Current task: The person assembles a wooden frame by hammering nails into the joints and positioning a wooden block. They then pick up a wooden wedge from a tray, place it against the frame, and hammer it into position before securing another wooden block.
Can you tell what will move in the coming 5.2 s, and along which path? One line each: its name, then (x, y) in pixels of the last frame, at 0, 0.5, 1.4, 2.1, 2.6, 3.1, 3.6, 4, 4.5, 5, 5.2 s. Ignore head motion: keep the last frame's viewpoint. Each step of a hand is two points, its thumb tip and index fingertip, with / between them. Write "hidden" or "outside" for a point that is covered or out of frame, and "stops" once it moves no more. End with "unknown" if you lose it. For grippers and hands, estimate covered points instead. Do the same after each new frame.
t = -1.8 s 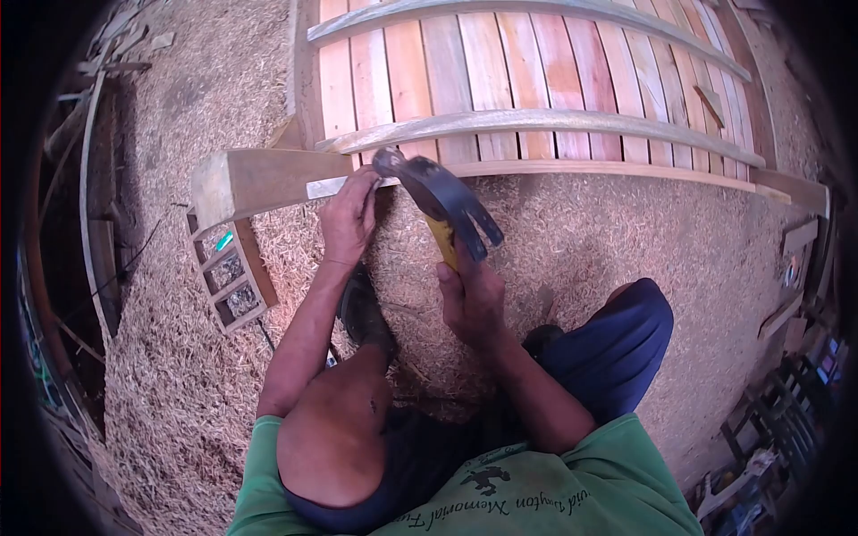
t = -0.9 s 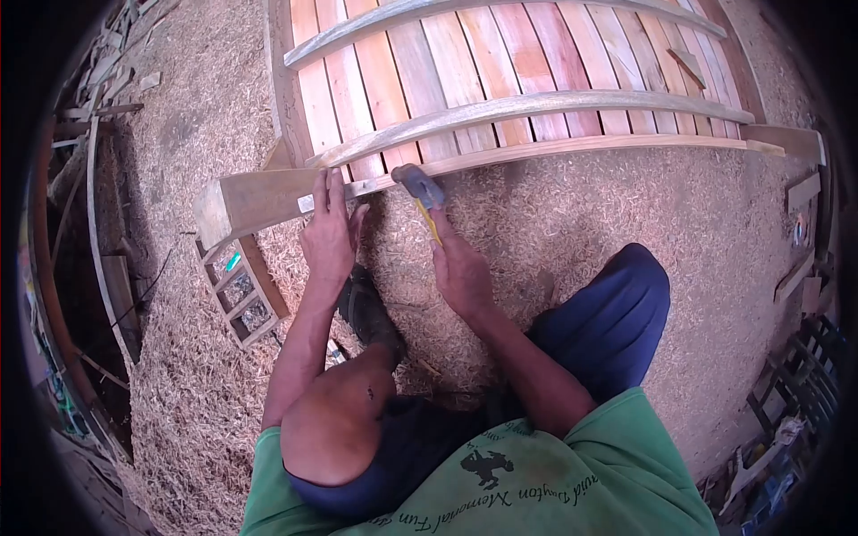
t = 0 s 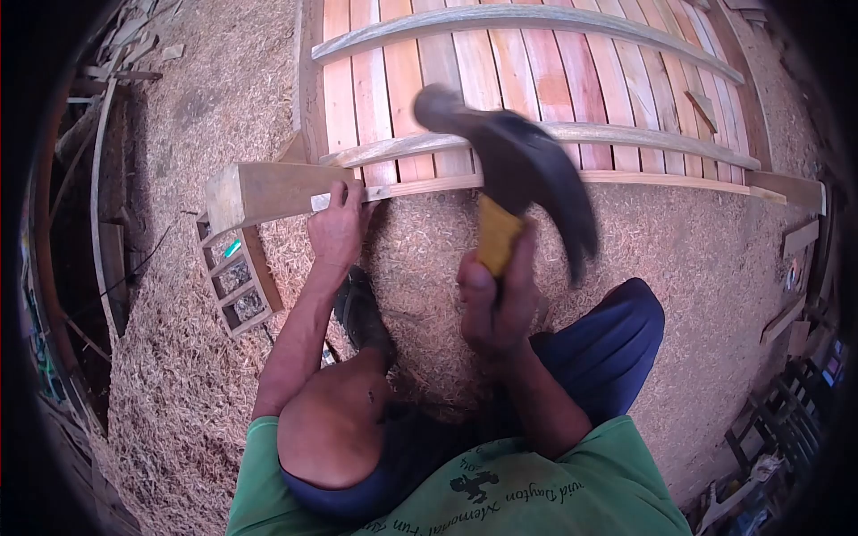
claw hammer with yellow and black handle: (500, 230) (476, 221) (524, 227) (417, 208) (440, 198) (493, 215) (461, 240) (431, 228) stops
left hand: (374, 204)/(356, 185) (368, 205)/(355, 189) (354, 206)/(351, 188) (354, 203)/(348, 189) (360, 213)/(353, 204) (363, 203)/(350, 196) (360, 203)/(353, 194) (311, 267)/(310, 249) (243, 266)/(238, 266) (217, 272)/(218, 271) (214, 275)/(215, 274)
right hand: (470, 270)/(510, 215) (448, 258)/(472, 205) (454, 251)/(465, 198) (413, 237)/(422, 229) (429, 244)/(433, 234) (444, 237)/(441, 240) (431, 251)/(431, 250) (421, 252)/(431, 244) (417, 252)/(425, 249) stops

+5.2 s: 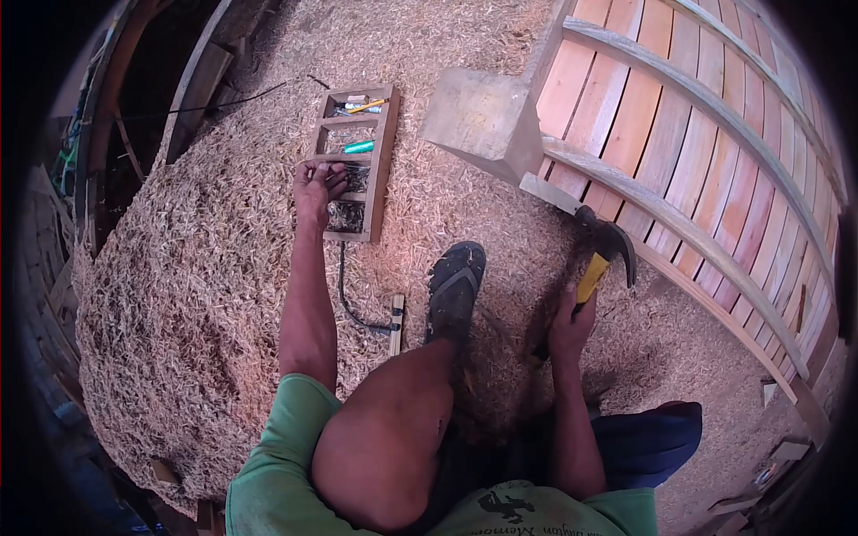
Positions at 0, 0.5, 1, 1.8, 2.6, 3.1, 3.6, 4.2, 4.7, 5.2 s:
left hand: (324, 164)/(325, 163) (334, 174)/(331, 171) (344, 173)/(343, 172) (313, 171)/(322, 161) (340, 181)/(336, 172) (347, 177)/(336, 170) (349, 167)/(345, 167) (308, 168)/(309, 168) (359, 175)/(340, 167) (324, 170)/(318, 165)

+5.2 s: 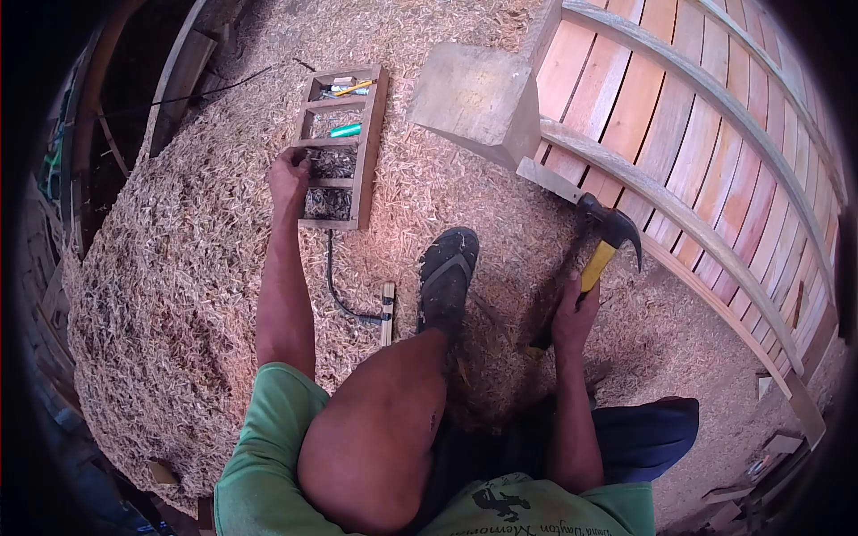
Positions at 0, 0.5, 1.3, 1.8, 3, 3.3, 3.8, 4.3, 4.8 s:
claw hammer with yellow and black handle: (597, 265) (598, 265) (573, 261) (574, 264) (595, 279) (586, 271) (625, 274) (649, 254) (617, 211)
small metal nail: hidden hidden (447, 206) (499, 221) (552, 177) (545, 176) stops
left hand: (309, 156)/(303, 151) (311, 153)/(313, 153) (433, 204)/(448, 196) (490, 212)/(491, 202) (541, 182)/(548, 175) (534, 179)/(541, 170) (508, 191)/(538, 154) (532, 188)/(564, 117) (534, 185)/(558, 116)
right hand: (576, 275)/(573, 276) (576, 274)/(573, 277) (553, 281)/(566, 272) (559, 284)/(571, 281) (577, 302)/(583, 298) (569, 297)/(571, 296) (612, 295)/(606, 295) (642, 279)/(644, 259) (625, 225)/(618, 191)

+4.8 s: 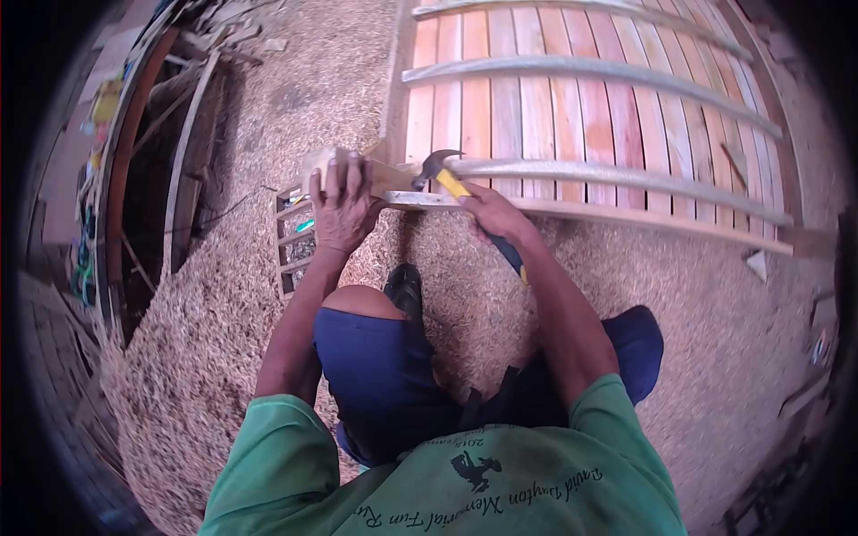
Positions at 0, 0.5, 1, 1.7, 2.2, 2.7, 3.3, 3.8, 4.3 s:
claw hammer with yellow and black handle: (459, 192) (466, 185) (470, 242) (444, 245) (438, 251) (437, 247) (482, 261) (471, 237) (491, 252)
left hand: (387, 203)/(369, 160) (378, 203)/(364, 163) (367, 196)/(364, 167) (364, 197)/(359, 166) (372, 198)/(360, 165) stops
right hand: (463, 196)/(458, 180) (469, 197)/(467, 180) (469, 254)/(479, 242) (444, 256)/(460, 240) (439, 262)/(456, 247) (433, 258)/(444, 256) (457, 267)/(451, 263) (447, 250)/(451, 249) (472, 253)/(452, 252)

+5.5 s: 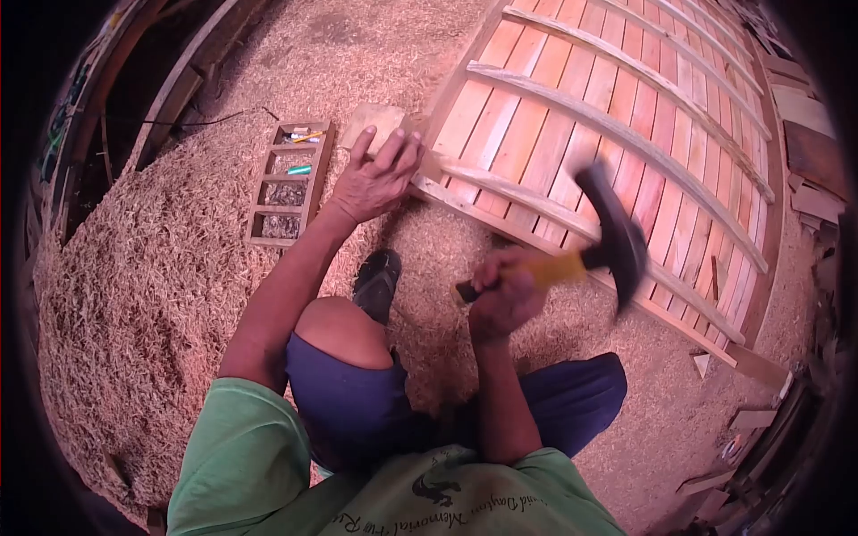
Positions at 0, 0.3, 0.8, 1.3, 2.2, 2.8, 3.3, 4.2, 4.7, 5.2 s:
claw hammer with yellow and black handle: (556, 269) (482, 227) (545, 234) (534, 227) (543, 209) (457, 233) (495, 242) (484, 199) (503, 178) (524, 165)
left hand: (413, 184)/(421, 145) (411, 188)/(418, 150) (415, 177)/(420, 134) (414, 98)/(390, 120) (408, 96)/(388, 117) (404, 93)/(388, 112) (412, 89)/(388, 104) (410, 91)/(386, 100) (410, 90)/(386, 105) (408, 89)/(387, 112)
right hand: (517, 269)/(503, 259) (466, 254)/(461, 261) (522, 252)/(502, 254) (505, 247)/(487, 249) (480, 216)/(481, 215) (451, 249)/(455, 258) (485, 256)/(485, 260) (486, 209)/(487, 180) (501, 185)/(503, 162) (519, 167)/(529, 148)

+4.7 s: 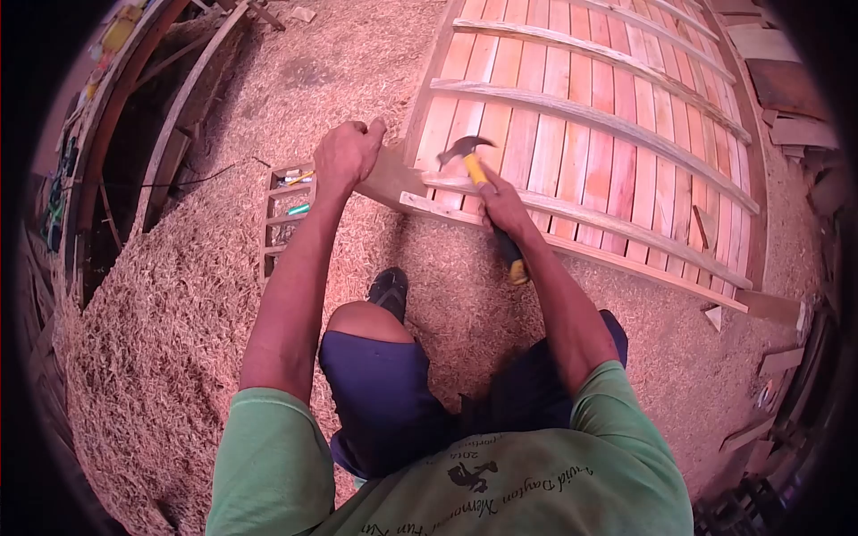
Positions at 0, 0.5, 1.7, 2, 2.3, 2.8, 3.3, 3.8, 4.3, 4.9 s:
claw hammer with yellow and black handle: (480, 181) (495, 166) (463, 206) (442, 232) (543, 261) (604, 274) (607, 262) (597, 261) (652, 253) (724, 357)
wooden compartment tray of nails: (287, 221) (287, 221) (287, 221) (287, 221) (287, 221) (287, 221) (287, 221) (300, 230) (342, 249) hidden
left hand: (380, 122)/(364, 138) (379, 122)/(365, 144) (380, 124)/(365, 144) (379, 122)/(364, 142) (380, 123)/(363, 139) (365, 115)/(352, 136) (316, 198)/(306, 208) (324, 222)/(308, 215) (345, 221)/(330, 212) (394, 224)/(372, 209)
right hand: (479, 187)/(478, 167) (490, 168)/(497, 149) (467, 223)/(472, 188) (447, 253)/(452, 218) (532, 279)/(551, 248) (591, 283)/(611, 277) (595, 259)/(593, 260) (588, 255)/(589, 264) (641, 269)/(647, 280) (721, 361)/(717, 370)

